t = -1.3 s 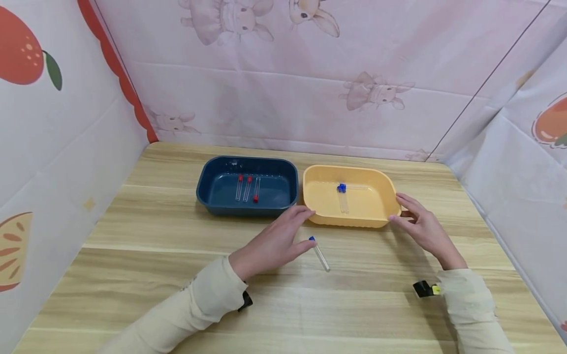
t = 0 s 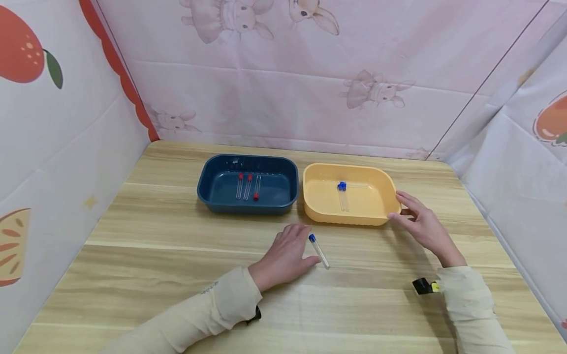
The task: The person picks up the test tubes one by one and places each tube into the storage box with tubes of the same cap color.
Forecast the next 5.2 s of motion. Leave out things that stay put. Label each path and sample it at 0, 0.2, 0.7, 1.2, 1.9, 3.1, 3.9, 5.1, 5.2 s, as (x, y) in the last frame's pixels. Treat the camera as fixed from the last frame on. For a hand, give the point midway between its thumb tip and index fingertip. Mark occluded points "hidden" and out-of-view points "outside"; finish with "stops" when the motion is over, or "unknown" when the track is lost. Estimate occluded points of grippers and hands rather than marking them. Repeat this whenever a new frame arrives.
test tube with blue cap: (319, 252) (319, 252) (319, 252) (319, 252) (322, 253) (317, 231) (324, 205) (334, 181) (335, 181)
left hand: (312, 243) (313, 245) (317, 248) (317, 249) (318, 249) (317, 233) (324, 208) (334, 183) (335, 183)

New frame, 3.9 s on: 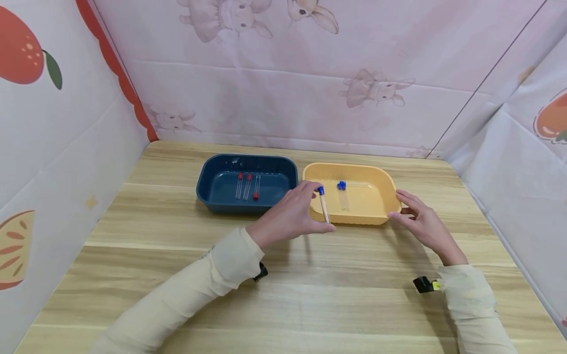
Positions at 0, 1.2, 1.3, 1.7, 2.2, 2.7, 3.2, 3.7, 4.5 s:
test tube with blue cap: (324, 205) (334, 181) (335, 181) (335, 181) (337, 184) (338, 188) (338, 194) hidden hidden
left hand: (324, 208) (334, 183) (334, 183) (336, 184) (337, 187) (337, 192) (337, 198) stops

